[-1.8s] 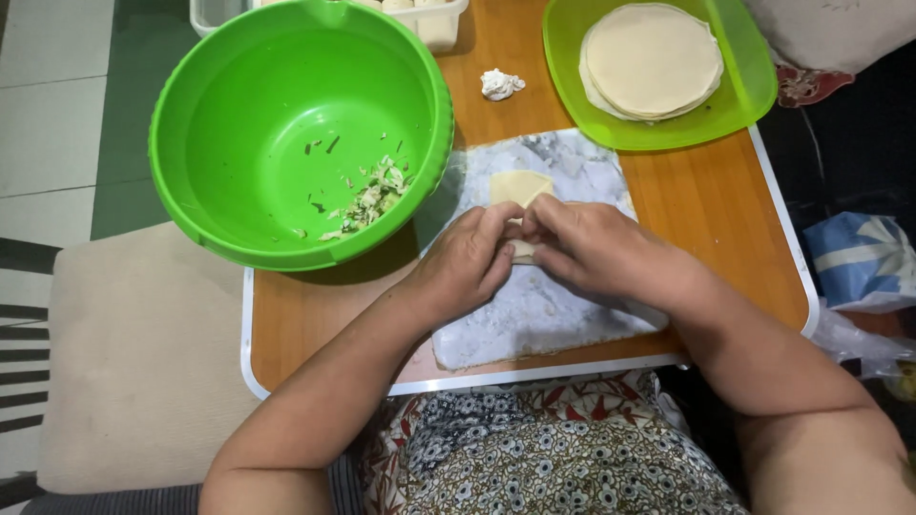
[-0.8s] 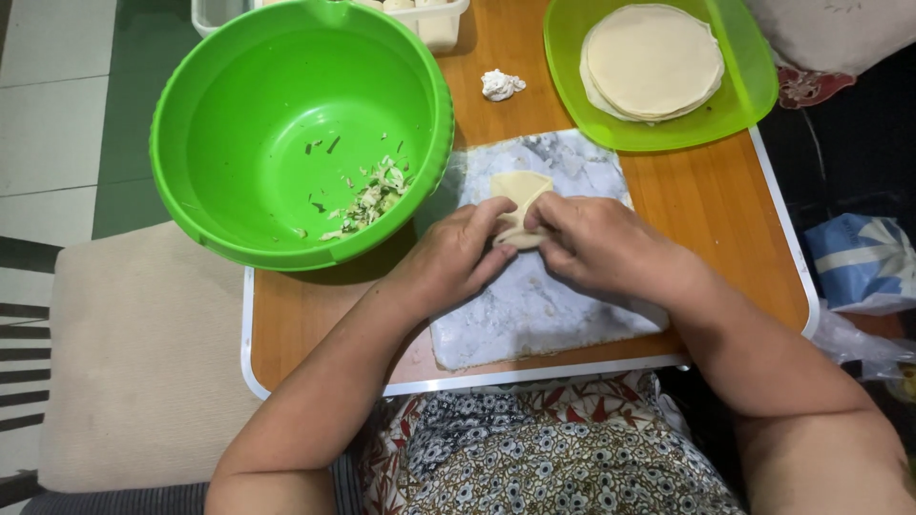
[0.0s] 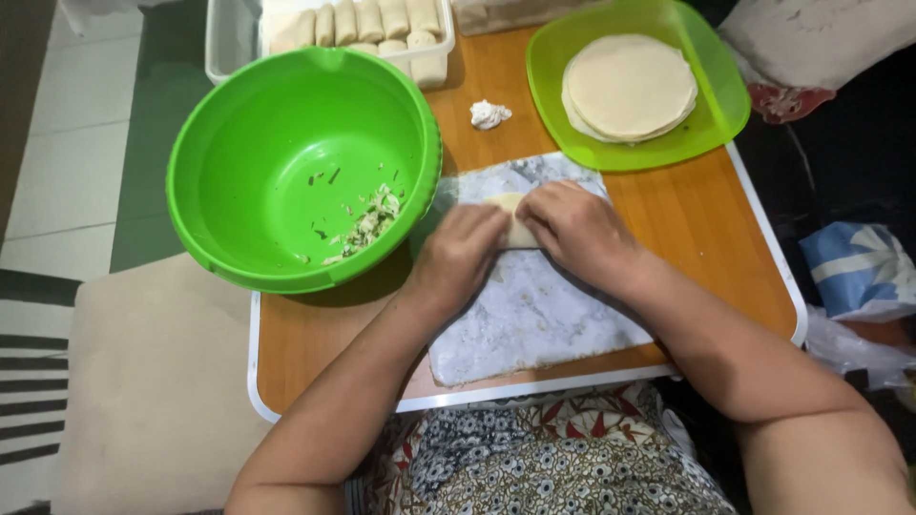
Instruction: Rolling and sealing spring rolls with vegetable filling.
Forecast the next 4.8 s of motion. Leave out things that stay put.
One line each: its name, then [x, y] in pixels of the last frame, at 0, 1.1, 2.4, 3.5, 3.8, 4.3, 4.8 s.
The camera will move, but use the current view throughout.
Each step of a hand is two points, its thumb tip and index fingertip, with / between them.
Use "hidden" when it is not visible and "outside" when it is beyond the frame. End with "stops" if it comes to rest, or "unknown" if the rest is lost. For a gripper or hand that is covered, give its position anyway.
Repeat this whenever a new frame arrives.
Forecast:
pale spring roll with vegetable filling: [515, 226] [511, 226] [518, 234] [519, 215] [513, 226] [508, 223] [496, 226]
left hand: [497, 234]/[499, 209] [506, 261]/[505, 218] [500, 230]/[501, 222] [507, 235]/[506, 209] [499, 223]/[498, 212] [504, 257]/[489, 198] [466, 220]/[452, 168]
right hand: [528, 218]/[528, 212] [527, 243]/[524, 222] [531, 232]/[524, 213] [536, 226]/[529, 203] [528, 217]/[526, 204] [507, 251]/[502, 185] [484, 282]/[472, 213]

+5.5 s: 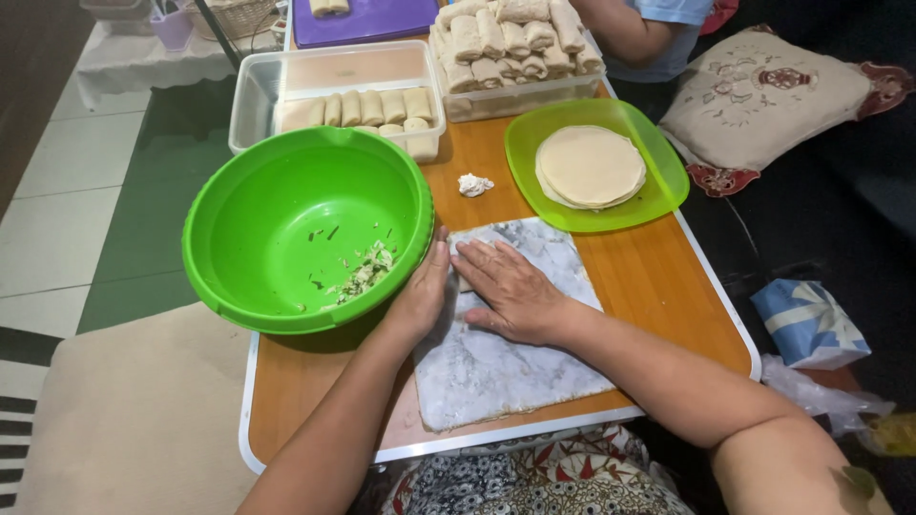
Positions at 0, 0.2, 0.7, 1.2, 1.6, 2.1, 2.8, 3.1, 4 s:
left hand: [438, 246]/[444, 230] [434, 244]/[444, 230] [427, 242]/[439, 228] [426, 242]/[441, 231] [427, 242]/[439, 229] [424, 242]/[436, 226] [424, 242]/[438, 230] [422, 243]/[433, 224] [477, 295]/[469, 244]
right hand: [463, 320]/[458, 255] [460, 323]/[452, 257] [463, 315]/[456, 254] [461, 320]/[452, 258] [464, 310]/[456, 249] [457, 330]/[447, 267] [465, 312]/[457, 253] [455, 333]/[444, 270] [495, 297]/[492, 236]

